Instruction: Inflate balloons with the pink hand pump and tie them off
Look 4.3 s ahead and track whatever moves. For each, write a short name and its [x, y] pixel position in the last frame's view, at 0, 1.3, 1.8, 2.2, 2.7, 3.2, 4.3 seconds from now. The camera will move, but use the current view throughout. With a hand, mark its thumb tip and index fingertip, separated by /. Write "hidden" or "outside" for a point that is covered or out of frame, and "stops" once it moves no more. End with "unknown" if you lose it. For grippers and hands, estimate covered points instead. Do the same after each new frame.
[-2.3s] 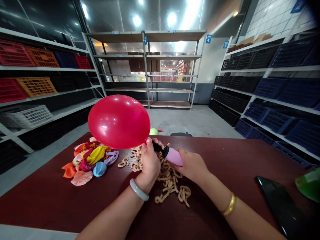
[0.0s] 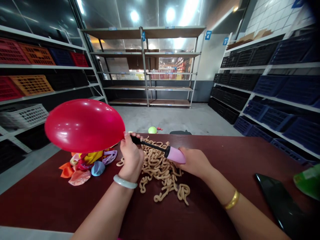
red balloon: [85, 125] [108, 114] [125, 118] [144, 119] [153, 126] [157, 126] [154, 117]
pink hand pump: [176, 155] [189, 144] [207, 153] [216, 166] stops
left hand: [128, 130]/[130, 136] [136, 132]/[137, 133] [148, 133]/[150, 131] [164, 140]/[166, 139] [177, 150]/[176, 148] [173, 147]/[175, 146] unknown
right hand: [176, 162]/[180, 155] [188, 154]/[193, 148] [207, 162]/[210, 155] [187, 145]/[185, 142] [176, 153]/[175, 151] [178, 154]/[174, 153] [169, 149]/[169, 151]

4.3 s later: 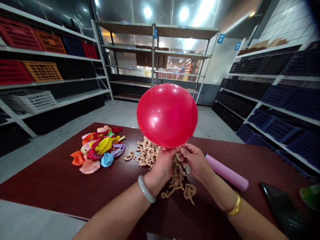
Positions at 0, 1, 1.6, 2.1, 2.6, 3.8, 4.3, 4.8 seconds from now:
red balloon: [167, 115] [123, 109] [161, 109] [164, 113] [174, 112] [204, 126] [171, 104] [154, 105]
short beige string: hidden [161, 131] [164, 134] [162, 137] [164, 134] [177, 144] [163, 132] [157, 138]
right hand: [180, 148]/[179, 150] [167, 125]/[168, 125] [174, 130]/[171, 135] [164, 140]/[162, 143] [166, 136]/[162, 129] [168, 141]/[173, 148] [170, 134]/[168, 135] [161, 142]/[157, 142]

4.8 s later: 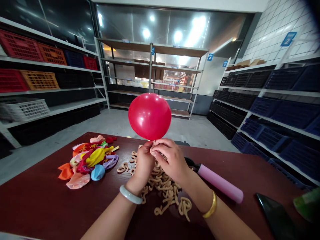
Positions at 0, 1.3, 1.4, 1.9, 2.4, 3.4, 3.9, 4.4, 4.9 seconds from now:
red balloon: [150, 116] [160, 120] [161, 118] [164, 120] [163, 119] [158, 116] [149, 119] [149, 122] [159, 125]
short beige string: [152, 148] [160, 149] [160, 148] [158, 148] [160, 146] [159, 147] [166, 146] [171, 144] [166, 150]
left hand: [159, 146]/[160, 145] [158, 147]/[161, 146] [160, 146]/[162, 148] [158, 145]/[160, 146] [160, 146]/[164, 148] [159, 144]/[162, 146] [166, 146]/[166, 152] [171, 148]/[169, 153] [167, 147]/[168, 153]
right hand: [156, 152]/[152, 152] [163, 148]/[162, 148] [165, 147]/[164, 147] [161, 147]/[160, 148] [165, 146]/[164, 149] [164, 142]/[164, 144] [169, 138]/[170, 142] [175, 135]/[176, 137] [166, 144]/[168, 148]

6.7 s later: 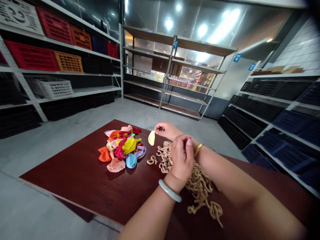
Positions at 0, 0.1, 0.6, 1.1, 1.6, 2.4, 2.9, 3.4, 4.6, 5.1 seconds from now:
pink hand pump: hidden hidden hidden [243, 177] [229, 161] [220, 167] [228, 168] [229, 169] [224, 170] [226, 173]
pale yellow balloon: hidden [159, 137] [197, 143] [189, 141] [176, 137] [184, 142] [191, 142] [193, 141] [184, 138] [180, 138]
left hand: [188, 141]/[191, 139] [190, 141]/[195, 144] [192, 141]/[199, 144] [187, 139]/[190, 137] [172, 134]/[178, 133] [192, 140]/[192, 142] [199, 143]/[201, 143] [201, 144]/[200, 144] [189, 139]/[191, 138] [184, 136]/[187, 134]

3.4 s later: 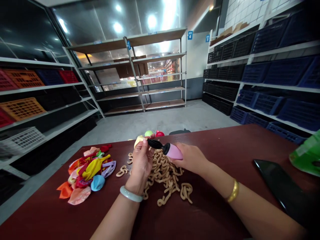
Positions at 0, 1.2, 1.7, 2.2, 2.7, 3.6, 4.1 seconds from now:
pink hand pump: [175, 152] [173, 154] [173, 157] [176, 165] [180, 164] [176, 170] [173, 171]
pale yellow balloon: [139, 141] [136, 140] [131, 142] [131, 140] [137, 142] [135, 145] [131, 144]
left hand: [147, 140]/[149, 139] [141, 139]/[143, 136] [134, 138]/[138, 134] [136, 138]/[140, 135] [146, 139]/[148, 139] [146, 140]/[147, 138] [145, 141]/[146, 138]
right hand: [171, 159]/[174, 148] [171, 163]/[170, 149] [171, 166]/[167, 151] [170, 165]/[166, 155] [172, 164]/[168, 157] [138, 140]/[144, 144] [136, 137]/[137, 138]

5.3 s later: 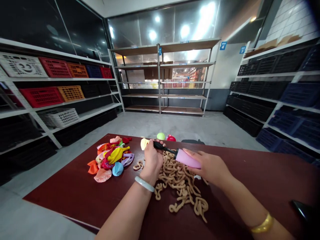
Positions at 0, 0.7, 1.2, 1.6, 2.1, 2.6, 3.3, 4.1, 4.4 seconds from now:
pink hand pump: [188, 159] [193, 161] [185, 163] [192, 163] [185, 166] [196, 162] [186, 164] [189, 165] [186, 164]
pale yellow balloon: [145, 143] [142, 133] [141, 132] [130, 132] [148, 134] [129, 134] [146, 133] [148, 134] [144, 132]
left hand: [154, 139]/[154, 140] [155, 137]/[156, 139] [156, 137]/[155, 139] [147, 136]/[145, 138] [163, 141]/[162, 143] [147, 138]/[145, 139] [165, 141]/[164, 144] stops
right hand: [188, 167]/[185, 148] [194, 172]/[188, 151] [187, 174]/[183, 151] [195, 175]/[187, 153] [186, 181]/[182, 152] [199, 170]/[200, 161] [185, 171]/[189, 160] [189, 174]/[193, 165] [185, 171]/[189, 160]

